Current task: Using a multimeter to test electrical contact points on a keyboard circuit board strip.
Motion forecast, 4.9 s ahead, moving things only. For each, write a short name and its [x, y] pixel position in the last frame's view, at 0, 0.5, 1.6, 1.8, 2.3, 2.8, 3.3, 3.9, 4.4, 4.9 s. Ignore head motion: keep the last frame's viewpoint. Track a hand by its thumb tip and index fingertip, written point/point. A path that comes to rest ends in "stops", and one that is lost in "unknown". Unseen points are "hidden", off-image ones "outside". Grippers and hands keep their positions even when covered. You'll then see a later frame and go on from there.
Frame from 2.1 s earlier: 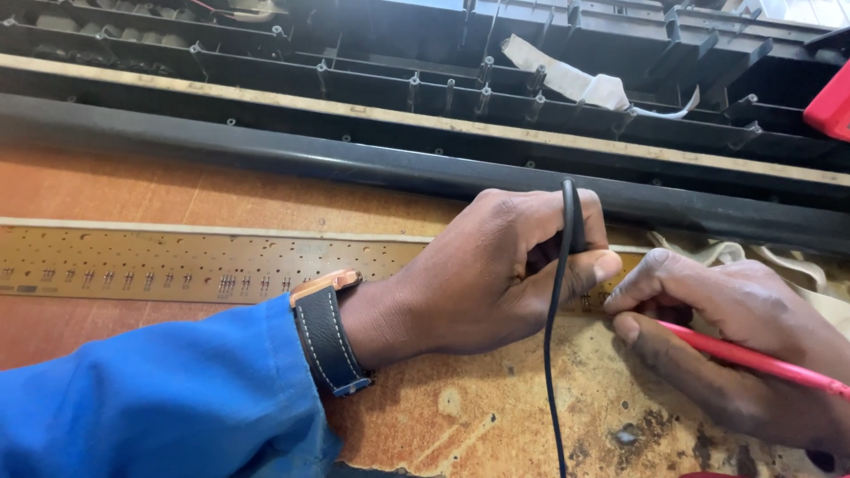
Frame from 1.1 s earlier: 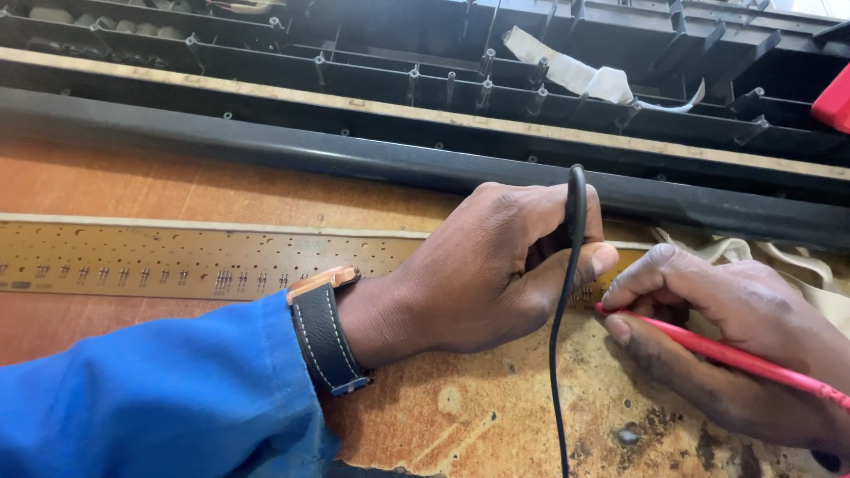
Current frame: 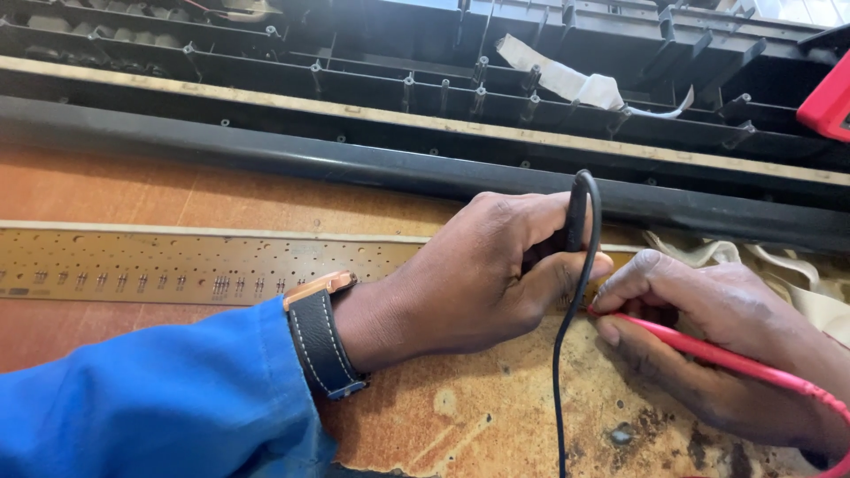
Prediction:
left hand: [597, 258]/[578, 268] [587, 256]/[576, 266] [585, 259]/[575, 273] [594, 256]/[565, 269] [603, 255]/[563, 271] [604, 255]/[567, 271] [595, 258]/[567, 272] [597, 266]/[556, 273] [587, 251]/[555, 259] [592, 258]/[545, 267]

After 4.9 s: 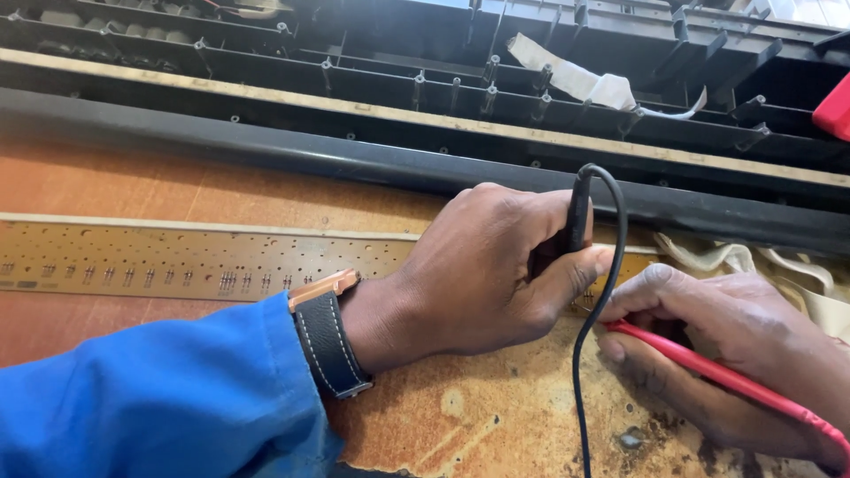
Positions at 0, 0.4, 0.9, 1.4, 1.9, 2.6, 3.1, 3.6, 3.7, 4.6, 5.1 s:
left hand: [603, 258]/[555, 267] [601, 256]/[554, 264] [610, 256]/[565, 271] [612, 255]/[572, 269] [614, 252]/[576, 268] [613, 253]/[568, 267] [613, 256]/[564, 268] [611, 256]/[561, 267] [611, 256]/[560, 266] [591, 250]/[555, 263] [599, 248]/[563, 265]

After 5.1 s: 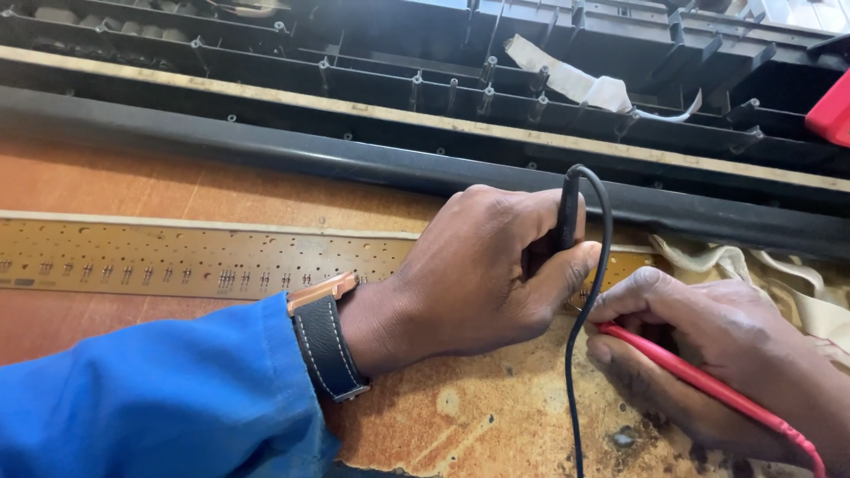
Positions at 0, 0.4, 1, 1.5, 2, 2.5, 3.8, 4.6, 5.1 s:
black multimeter probe: [567, 212] [573, 209] [574, 209] [575, 208] [575, 208] [575, 208] [579, 225] [573, 240] [571, 239]
red multimeter probe: [685, 370] [683, 366] [679, 368] [678, 370] [677, 369] [677, 369] [753, 357] [744, 332] [735, 346]
long brown circuit board strip: [295, 258] [295, 258] [295, 258] [295, 258] [295, 258] [295, 258] [306, 273] stops
left hand: [593, 250]/[558, 267] [598, 250]/[565, 261] [595, 250]/[567, 262] [601, 251]/[568, 264] [601, 251]/[567, 263] [602, 251]/[567, 263] [630, 260]/[588, 272] [619, 274]/[599, 285] [616, 273]/[593, 284]
right hand: [600, 347]/[593, 327] [600, 346]/[595, 324] [595, 344]/[590, 320] [595, 347]/[591, 321] [594, 346]/[592, 322] [596, 346]/[593, 324] [648, 335]/[662, 341] [649, 315]/[633, 310] [636, 320]/[627, 313]

